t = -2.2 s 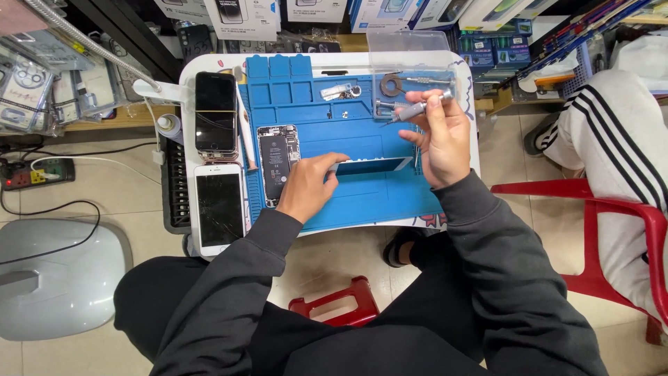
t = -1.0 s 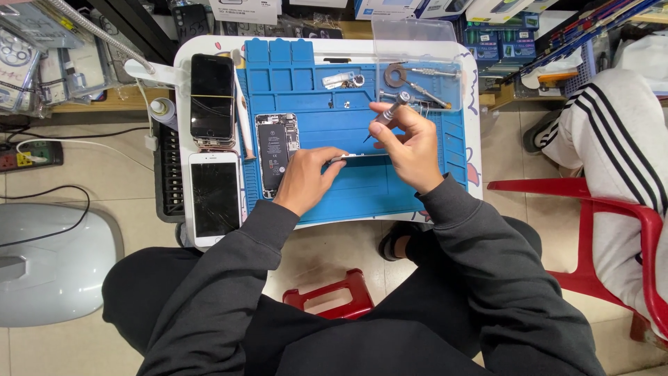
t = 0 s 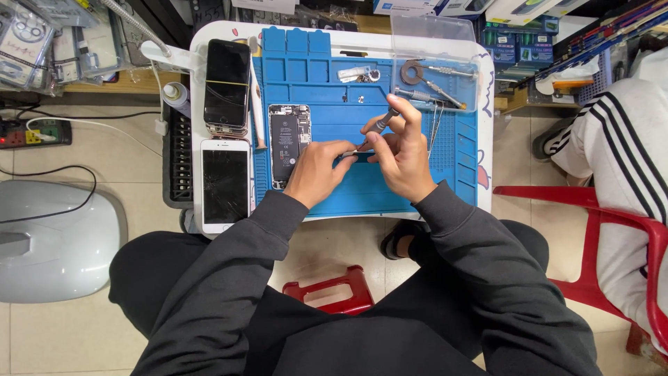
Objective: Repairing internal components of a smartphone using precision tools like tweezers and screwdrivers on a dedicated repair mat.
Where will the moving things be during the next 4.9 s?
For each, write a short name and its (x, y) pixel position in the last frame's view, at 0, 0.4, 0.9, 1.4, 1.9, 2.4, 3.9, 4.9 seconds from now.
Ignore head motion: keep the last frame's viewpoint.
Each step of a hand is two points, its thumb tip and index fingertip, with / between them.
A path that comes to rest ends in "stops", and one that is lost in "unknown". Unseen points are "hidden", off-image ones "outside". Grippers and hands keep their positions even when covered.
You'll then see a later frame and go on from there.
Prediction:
silver precision screwdriver: (380, 124) (376, 128) (374, 129) (373, 130) (368, 135) (366, 140) stops
right hand: (374, 133)/(392, 95) (367, 139)/(384, 103) (366, 140)/(381, 107) (365, 141)/(379, 109) (366, 144)/(369, 114) (367, 137)/(366, 124) stops

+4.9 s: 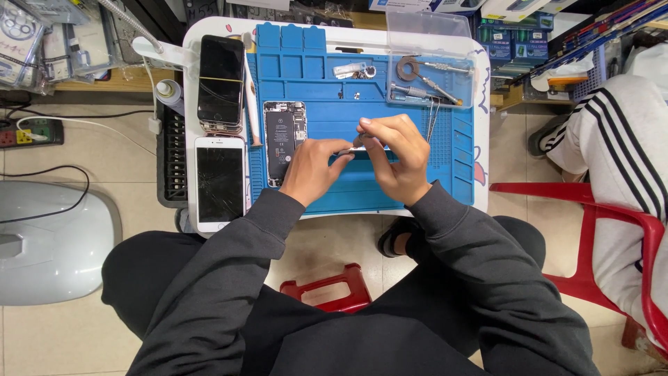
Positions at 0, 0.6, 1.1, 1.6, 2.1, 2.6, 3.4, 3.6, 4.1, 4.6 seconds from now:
white-framed phone screen assembly: (362, 149) (363, 149) (361, 151) (366, 152) (375, 152) stops
silver precision screwdriver: (362, 137) (361, 133) (374, 125) (392, 113) (401, 106) (401, 107) (398, 109) stops
left hand: (348, 156)/(357, 149) (351, 153)/(356, 148) (349, 153)/(357, 149) (350, 155)/(356, 151) (367, 160)/(369, 143) (372, 145)/(374, 141) (373, 147)/(371, 141) (373, 147)/(371, 141) (370, 144)/(370, 142) (368, 143)/(369, 142)
right hand: (366, 136)/(358, 121) (358, 141)/(363, 109) (364, 138)/(387, 94) (379, 126)/(416, 75) (387, 114)/(423, 71) (387, 115)/(422, 71) (384, 117)/(419, 75) stops

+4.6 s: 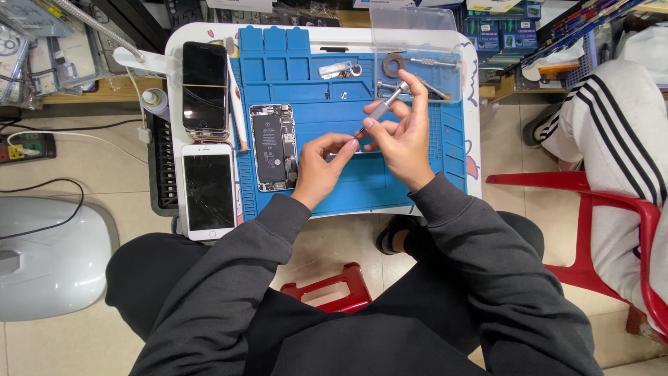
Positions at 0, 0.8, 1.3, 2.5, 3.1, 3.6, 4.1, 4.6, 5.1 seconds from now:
silver precision screwdriver: (380, 111) (462, 65) (431, 64) (426, 75) stops
curved metal tweezers: (418, 122) (418, 122) (418, 122) (429, 114) (440, 127) (414, 145) (406, 150) (401, 154) (398, 155)
right hand: (366, 120)/(400, 73) (482, 41)/(466, 47) (446, 63)/(440, 61) (437, 110)/(431, 104) (429, 133)/(426, 124) (388, 145)/(387, 144) (377, 148)/(377, 149) (378, 144)/(373, 151) (375, 147)/(370, 154)

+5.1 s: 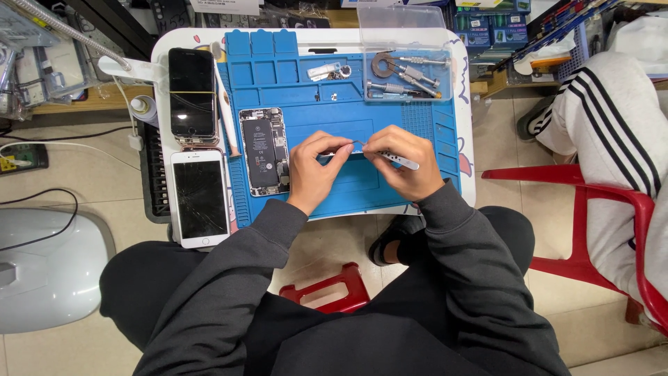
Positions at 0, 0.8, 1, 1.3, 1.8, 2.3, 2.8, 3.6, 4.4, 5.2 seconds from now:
white-framed phone screen assembly: (357, 154) (364, 151) (367, 153) (367, 153) (368, 156) (368, 157) (357, 169) (350, 166) (336, 166) (335, 175)
curved metal tweezers: (389, 156) (414, 142) (461, 126) (477, 136) (472, 134) (469, 129) (419, 129) (415, 121) stops
left hand: (350, 145)/(353, 142) (351, 145)/(352, 138) (348, 142)/(353, 145) (360, 158)/(354, 152) (341, 164)/(352, 156) (339, 164)/(348, 159) (321, 168)/(325, 172) (313, 158)/(318, 166) (323, 137)/(324, 127) (327, 143)/(332, 144)
right hand: (367, 147)/(361, 155) (387, 137)/(385, 137) (440, 123)/(439, 118) (460, 132)/(461, 128) (457, 132)/(458, 126) (454, 126)/(453, 119) (405, 142)/(414, 111) (371, 164)/(377, 128) (322, 184)/(354, 142) (437, 78)/(436, 71)

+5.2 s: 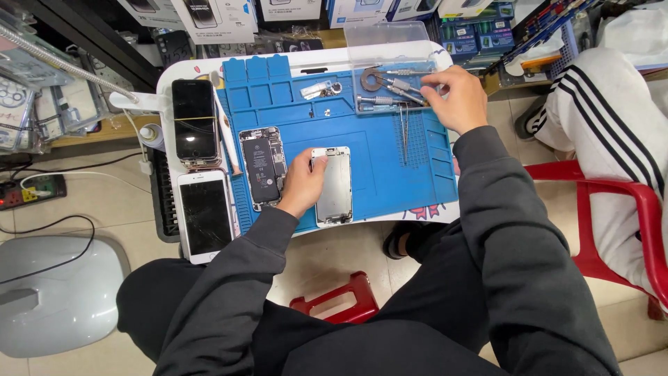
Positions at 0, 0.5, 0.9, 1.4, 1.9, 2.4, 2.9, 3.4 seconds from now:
silver precision screwdriver: (407, 86) (407, 81) (418, 92) (378, 127) (374, 126) (378, 122) (357, 123) (343, 132)
left hand: (322, 156)/(328, 157) (323, 170)/(320, 148) (323, 166)/(315, 144) (329, 174)/(325, 149) (332, 182)/(329, 163) (339, 181)/(331, 158) (334, 189)/(331, 164) (343, 192)/(332, 165)
right hand: (424, 87)/(422, 81) (419, 86)/(421, 82) (421, 81)/(421, 80) (371, 126)/(371, 125) (369, 129)/(368, 128) (370, 132)/(372, 127) (342, 131)/(344, 128) (332, 141)/(334, 133)

